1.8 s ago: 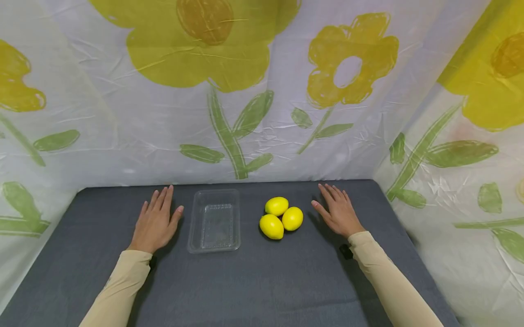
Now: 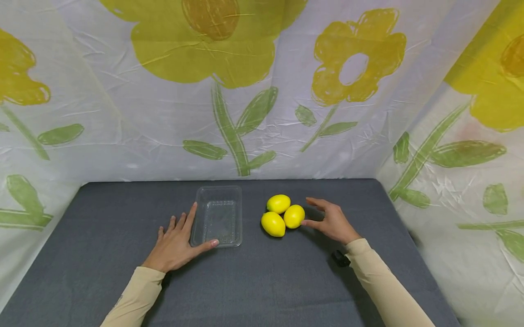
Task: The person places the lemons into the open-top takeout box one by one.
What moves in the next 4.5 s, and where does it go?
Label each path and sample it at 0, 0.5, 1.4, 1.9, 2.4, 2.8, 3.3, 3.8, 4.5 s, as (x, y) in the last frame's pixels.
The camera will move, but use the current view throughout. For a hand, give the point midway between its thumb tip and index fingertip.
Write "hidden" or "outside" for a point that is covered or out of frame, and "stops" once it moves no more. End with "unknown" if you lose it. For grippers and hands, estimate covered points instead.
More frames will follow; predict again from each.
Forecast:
right hand: (299, 210) (295, 213) (290, 217) (293, 222) (294, 222) (294, 221) stops

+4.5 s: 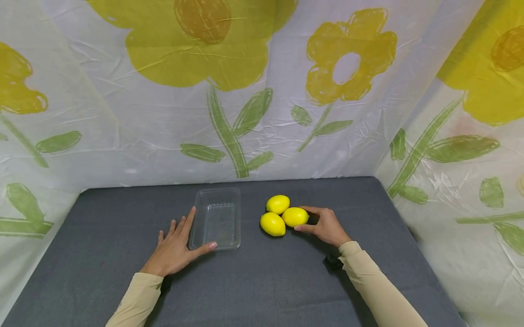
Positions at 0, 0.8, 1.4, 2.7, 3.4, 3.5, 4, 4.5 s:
yellow lemon: (295, 217) (295, 209) (279, 206) (229, 203) (220, 201) (218, 202) (213, 204) (214, 204)
right hand: (291, 217) (291, 211) (277, 208) (227, 203) (217, 200) (215, 201) (211, 202) (210, 202)

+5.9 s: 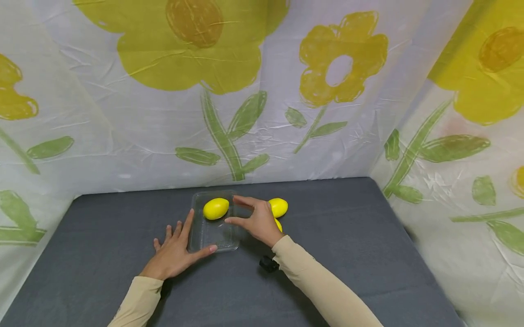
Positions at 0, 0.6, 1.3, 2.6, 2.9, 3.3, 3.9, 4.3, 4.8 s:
yellow lemon: (278, 225) (278, 225) (270, 227) (269, 227) (271, 228) (272, 229) (268, 233) (267, 230) (251, 219)
right hand: (226, 209) (263, 213) (273, 225) (266, 227) (268, 228) (270, 228) (263, 232) (264, 230) (248, 219)

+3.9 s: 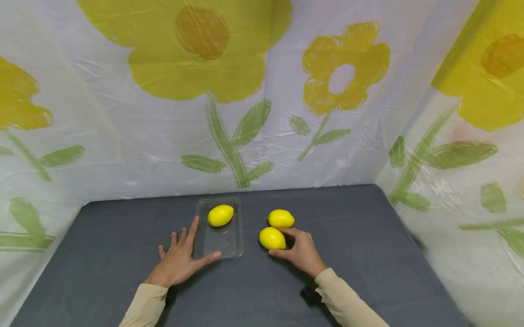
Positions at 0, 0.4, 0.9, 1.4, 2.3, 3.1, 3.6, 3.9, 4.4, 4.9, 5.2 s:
yellow lemon: (273, 239) (272, 236) (256, 224) (239, 220) (230, 218) (227, 223) (227, 224) (225, 230) (219, 234) stops
right hand: (268, 239) (268, 237) (252, 226) (235, 221) (228, 218) (224, 222) (223, 223) (224, 224) (226, 220) (239, 220) (253, 219)

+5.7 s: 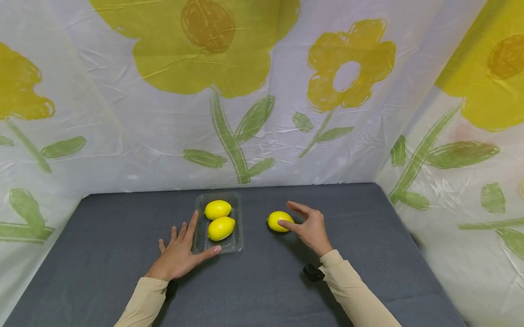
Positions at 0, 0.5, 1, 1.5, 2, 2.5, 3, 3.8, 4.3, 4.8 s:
yellow lemon: (280, 221) (280, 221) (281, 222) (280, 223) (276, 225) (272, 227) (274, 224) (240, 206) (236, 210) (237, 209)
right hand: (278, 212) (279, 220) (276, 222) (275, 219) (271, 222) (267, 226) (267, 223) (234, 206) (228, 209) (226, 207)

